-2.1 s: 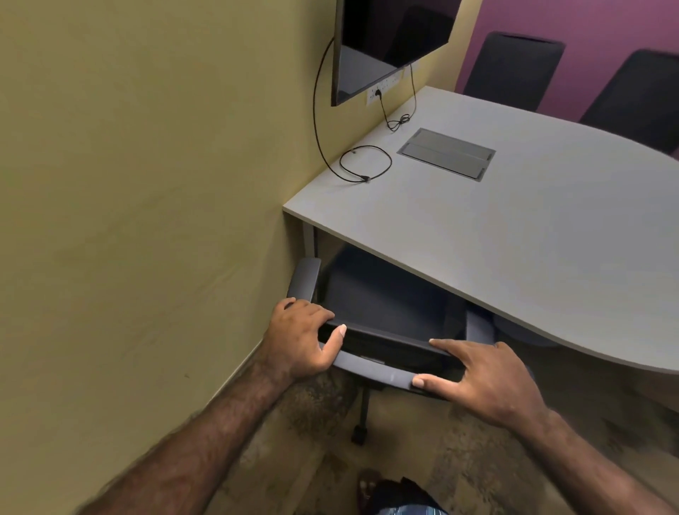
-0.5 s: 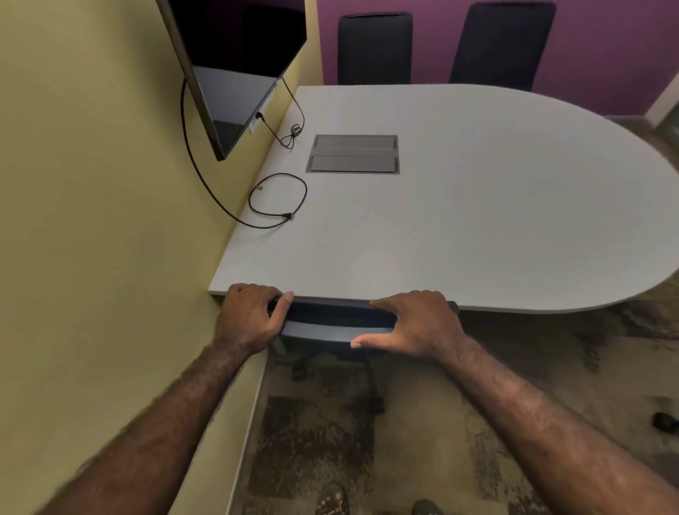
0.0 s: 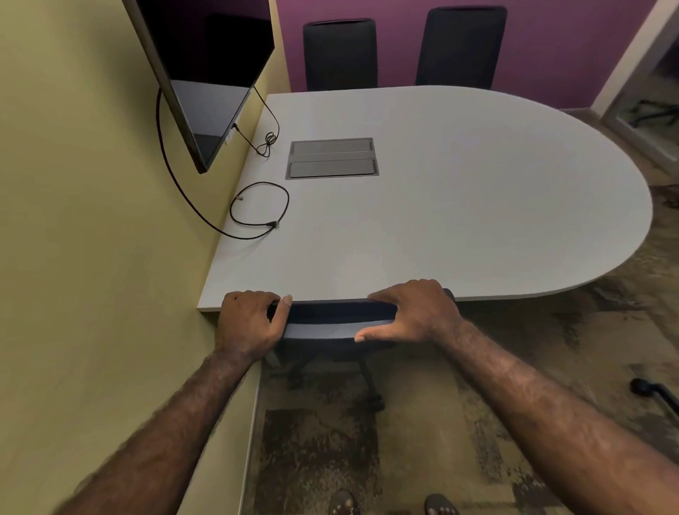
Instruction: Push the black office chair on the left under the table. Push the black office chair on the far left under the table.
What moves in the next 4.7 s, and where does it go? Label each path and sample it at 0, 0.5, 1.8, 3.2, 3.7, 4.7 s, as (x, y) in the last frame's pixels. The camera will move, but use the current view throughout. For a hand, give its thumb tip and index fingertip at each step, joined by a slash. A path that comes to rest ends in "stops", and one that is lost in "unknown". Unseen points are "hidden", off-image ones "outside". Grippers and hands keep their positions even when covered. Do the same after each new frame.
black office chair: (660, 394) (660, 394) (660, 394) (660, 394) (660, 394) outside
left hand: (288, 295)/(279, 309) (342, 295)/(321, 292) outside outside outside outside
right hand: (356, 330)/(366, 292) (368, 317)/(382, 291) outside outside outside outside

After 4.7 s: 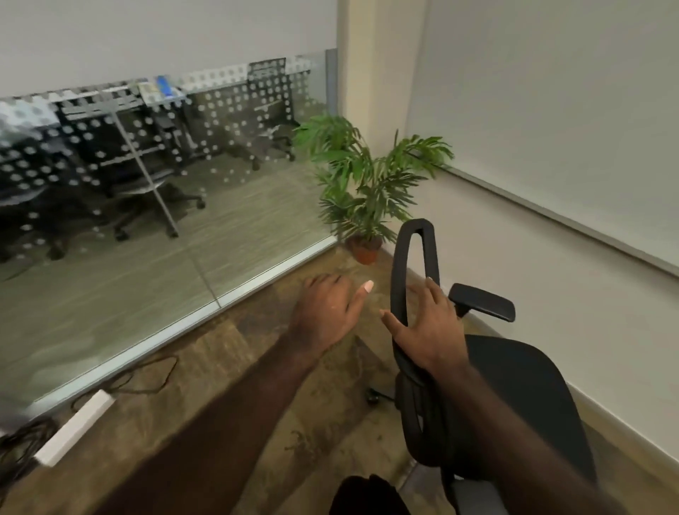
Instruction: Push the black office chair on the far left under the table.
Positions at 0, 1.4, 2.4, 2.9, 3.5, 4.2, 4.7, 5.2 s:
black office chair: (462, 388) (456, 382) (498, 435) (551, 483) outside outside outside outside
left hand: (365, 285)/(350, 287) (448, 229)/(454, 237) (531, 252)/(520, 267) (634, 289)/(618, 304) outside outside outside outside
right hand: (380, 309)/(412, 283) (393, 247)/(450, 245) (452, 268)/(507, 275) (531, 290)/(600, 312) (649, 328)/outside outside outside outside

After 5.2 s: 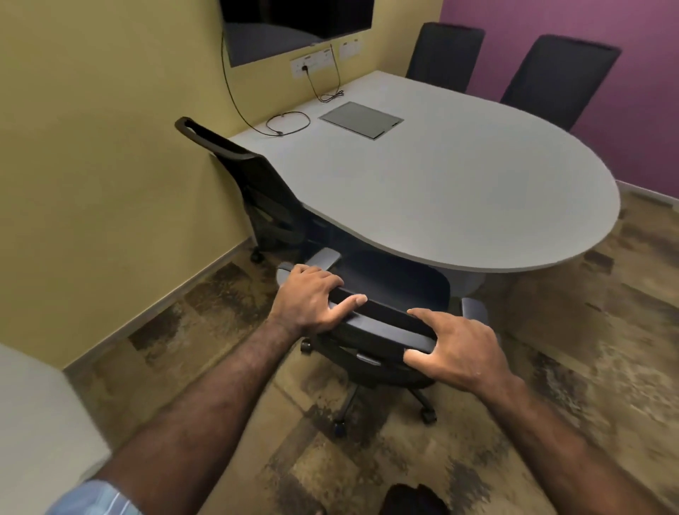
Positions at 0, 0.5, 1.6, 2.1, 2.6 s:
black office chair: (377, 329) (362, 291) (400, 234) (407, 236) (409, 235)
left hand: (362, 293)/(339, 291) (339, 234)/(328, 248) (403, 189)/(377, 209) (398, 195)/(384, 203) (400, 190)/(391, 195)
right hand: (402, 349)/(406, 305) (363, 292)/(381, 265) (434, 225)/(434, 206) (428, 227)/(438, 204) (408, 197)/(418, 196)

